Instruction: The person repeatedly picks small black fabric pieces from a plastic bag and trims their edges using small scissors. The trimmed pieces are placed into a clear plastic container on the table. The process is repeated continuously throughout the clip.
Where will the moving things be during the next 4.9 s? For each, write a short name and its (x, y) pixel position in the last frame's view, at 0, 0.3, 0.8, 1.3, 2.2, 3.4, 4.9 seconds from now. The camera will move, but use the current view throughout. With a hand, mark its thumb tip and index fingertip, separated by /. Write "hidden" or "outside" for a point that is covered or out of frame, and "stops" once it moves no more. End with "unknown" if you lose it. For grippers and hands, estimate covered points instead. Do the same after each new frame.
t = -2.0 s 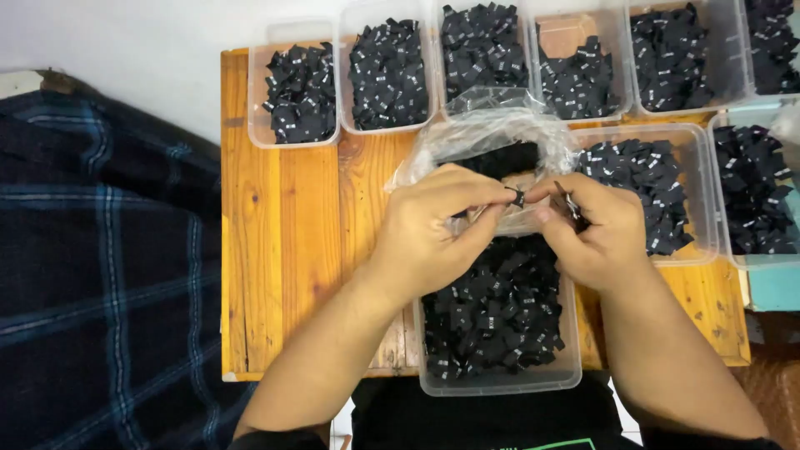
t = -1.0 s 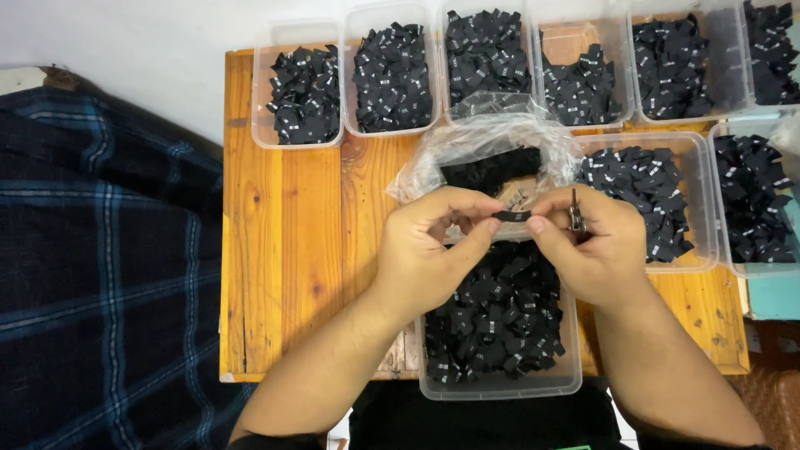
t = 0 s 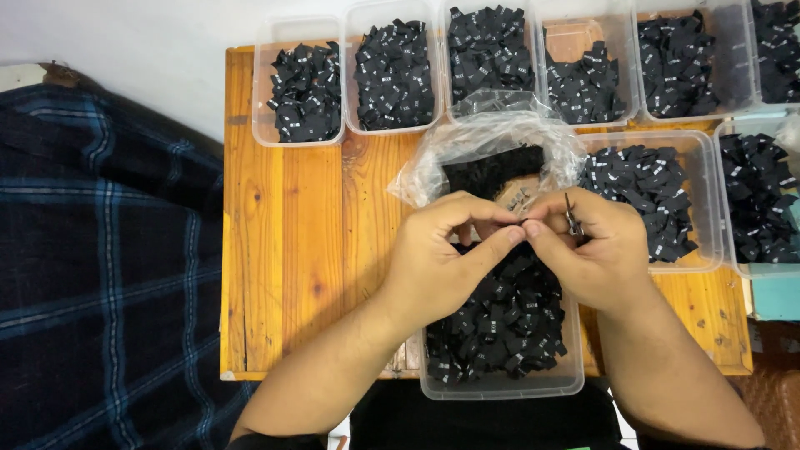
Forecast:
small metal thread scissors: (572, 221) (571, 223) (572, 225) (579, 216) (507, 232) stops
small black fabric label: (520, 222) (519, 223) (517, 222) (495, 207) (477, 217) (482, 215) (489, 219)
left hand: (520, 233)/(515, 218) (515, 227)/(513, 216) (514, 226)/(512, 216) (487, 213)/(494, 218) (475, 222)/(489, 227) (481, 221)/(487, 225) (488, 225)/(493, 226)
right hand: (532, 222)/(529, 217) (532, 220)/(527, 218) (529, 220)/(526, 217) (591, 227)/(532, 206) (515, 252)/(514, 258) (511, 245)/(529, 271) (515, 244)/(538, 270)

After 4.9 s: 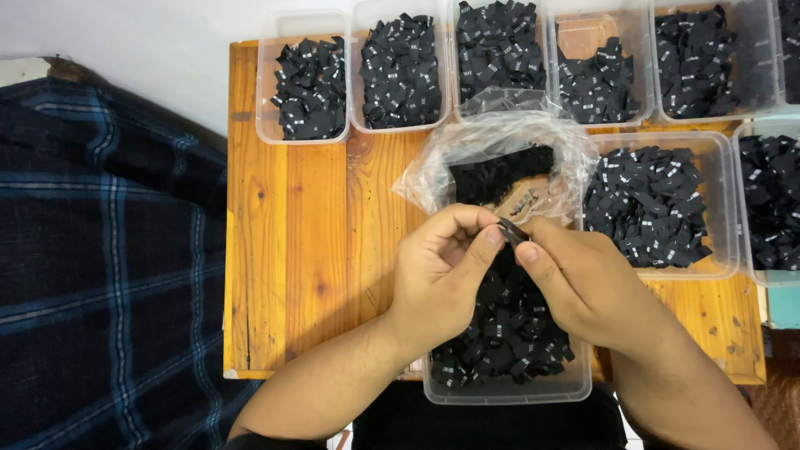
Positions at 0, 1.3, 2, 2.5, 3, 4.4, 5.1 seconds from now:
small metal thread scissors: (515, 234) (515, 235) (516, 236) (515, 238) (525, 231) (524, 221) (540, 224)
small black fabric label: (499, 224) (501, 228) (501, 230) (500, 231) (505, 233) (476, 201) (477, 208)
left hand: (498, 231)/(502, 231) (498, 236)/(503, 236) (497, 231)/(504, 231) (498, 233)/(503, 234) (500, 233)/(505, 236) (466, 202)/(467, 191) (475, 215)/(469, 211)
right hand: (524, 249)/(547, 275) (525, 248)/(547, 279) (528, 241)/(526, 271) (526, 245)/(528, 275) (541, 239)/(534, 275) (521, 232)/(523, 195) (512, 236)/(529, 219)

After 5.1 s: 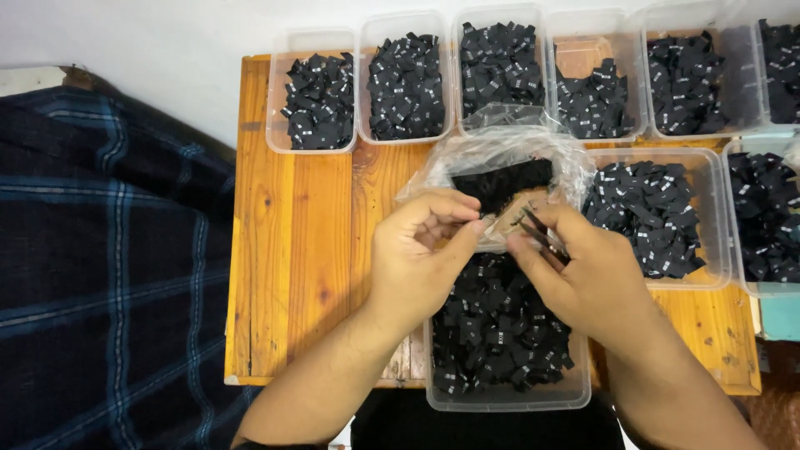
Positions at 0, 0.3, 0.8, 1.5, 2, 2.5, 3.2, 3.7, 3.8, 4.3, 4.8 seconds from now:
small metal thread scissors: (541, 234) (555, 229) (554, 228) (555, 237) (644, 323) (654, 304) (670, 272) (607, 210) (600, 198) (582, 192) (553, 207)
small black fabric label: (482, 216) (475, 220) (482, 225) (514, 229) hidden hidden hidden (543, 190) (534, 186) (546, 173) (549, 191)
left hand: (481, 223)/(475, 219) (481, 225)/(480, 215) (494, 238)/(490, 213) (509, 234)/(516, 219) (611, 312)/(613, 308) (696, 335)/(713, 323) (582, 238)/(582, 236) (536, 193)/(540, 185) (525, 191)/(531, 183) (539, 181)/(545, 178) (542, 196)/(549, 196)
right hand: (515, 245)/(531, 229) (522, 229)/(530, 214) (511, 221)/(517, 208) (525, 243)/(526, 221) (620, 319)/(621, 295) (701, 319)/(699, 311) (645, 261)/(641, 246) (590, 199)/(570, 178) (592, 198)/(563, 173) (591, 210)/(564, 212) (558, 225)/(543, 225)

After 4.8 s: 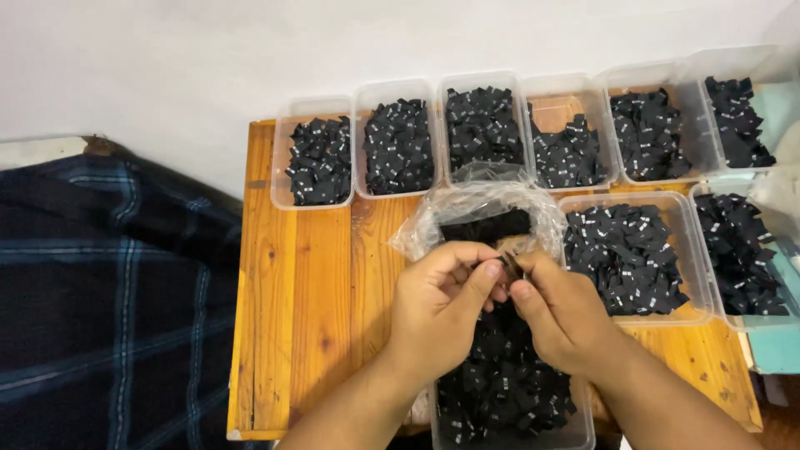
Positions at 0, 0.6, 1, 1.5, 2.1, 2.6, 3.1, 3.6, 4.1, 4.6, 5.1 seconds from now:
small metal thread scissors: (514, 267) (514, 280) (514, 283) (512, 284) (512, 286) (512, 288) (512, 292) (511, 291) (510, 290) (498, 273) (579, 253)
small black fabric label: (501, 260) (503, 276) (503, 277) (501, 279) (500, 279) (500, 280) (501, 285) (502, 285) (501, 285) (492, 269) (472, 250)
left hand: (494, 265)/(502, 264) (500, 283)/(505, 279) (498, 284)/(503, 278) (497, 285)/(504, 286) (498, 284)/(502, 284) (498, 285)/(503, 288) (499, 289)/(503, 291) (499, 290)/(504, 295) (499, 290)/(504, 293) (490, 273)/(497, 273) (457, 252)/(475, 238)
right hand: (518, 286)/(508, 283) (518, 297)/(507, 298) (518, 298)/(510, 307) (516, 301)/(508, 308) (516, 302)/(506, 307) (516, 303)/(501, 306) (516, 307)/(505, 308) (515, 307)/(506, 310) (514, 306)/(509, 314) (511, 286)/(503, 299) (588, 243)/(548, 262)

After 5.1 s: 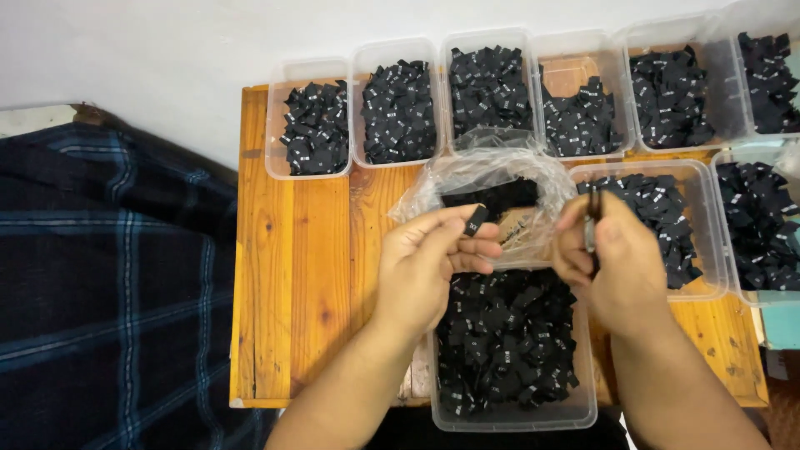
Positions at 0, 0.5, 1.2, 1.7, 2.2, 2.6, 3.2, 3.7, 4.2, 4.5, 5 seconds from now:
small metal thread scissors: (592, 225) (615, 197) (616, 205) (621, 193) (615, 203) (598, 221) (567, 247) (574, 235) (577, 226) (537, 242) (518, 244)
small black fabric label: hidden hidden hidden hidden hidden (495, 268) (512, 251) (517, 233) (507, 225) (502, 229) (504, 234)
left hand: (460, 223)/(480, 209) (468, 224)/(474, 204) (385, 158)/(375, 126) (470, 290)/(481, 294) (477, 292)/(464, 306) (479, 268)/(482, 268) (494, 257)/(502, 255) (526, 247)/(535, 218) (505, 231)/(508, 226) (500, 235)/(506, 227) (499, 242)/(508, 243)
right hand: (603, 214)/(558, 234) (611, 211)/(578, 214) (597, 222)/(585, 214) (598, 202)/(603, 193) (591, 208)/(594, 197) (565, 222)/(562, 205) (531, 251)/(526, 243) (538, 232)/(538, 239) (547, 225)/(530, 211) (547, 259)/(509, 254) (523, 262)/(515, 269)

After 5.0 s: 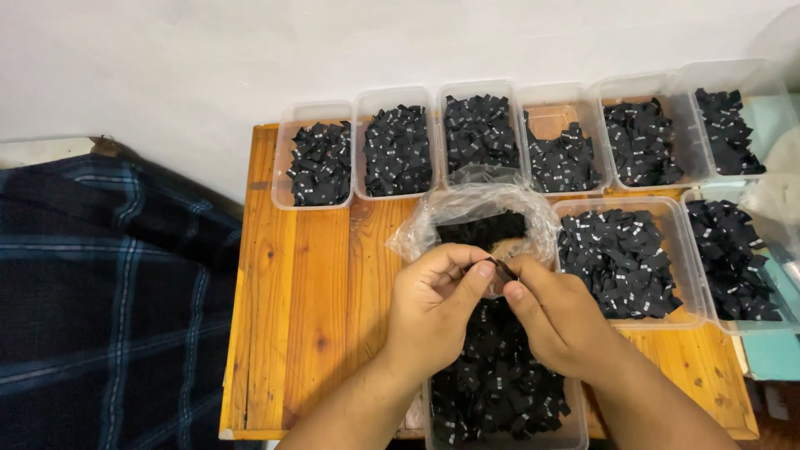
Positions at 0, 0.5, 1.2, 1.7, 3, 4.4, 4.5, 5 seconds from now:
small metal thread scissors: (506, 271) (505, 275) (506, 278) (507, 279) (508, 274) (550, 281) (556, 276) (563, 265)
small black fabric label: (491, 260) (493, 266) (494, 271) (497, 273) (496, 269) (494, 272) (498, 276) (506, 286)
left hand: (487, 267)/(495, 268) (491, 274)/(497, 273) (492, 279)/(499, 275) (494, 281)/(498, 279) (495, 273)/(500, 263) (493, 279)/(473, 216) (495, 283)/(475, 215) (494, 285)/(484, 223)
right hand: (511, 287)/(504, 295) (511, 290)/(509, 304) (511, 292)/(519, 310) (513, 294)/(516, 312) (517, 283)/(500, 301) (513, 286)/(508, 276) (516, 283)/(511, 273) (520, 270)/(516, 266)

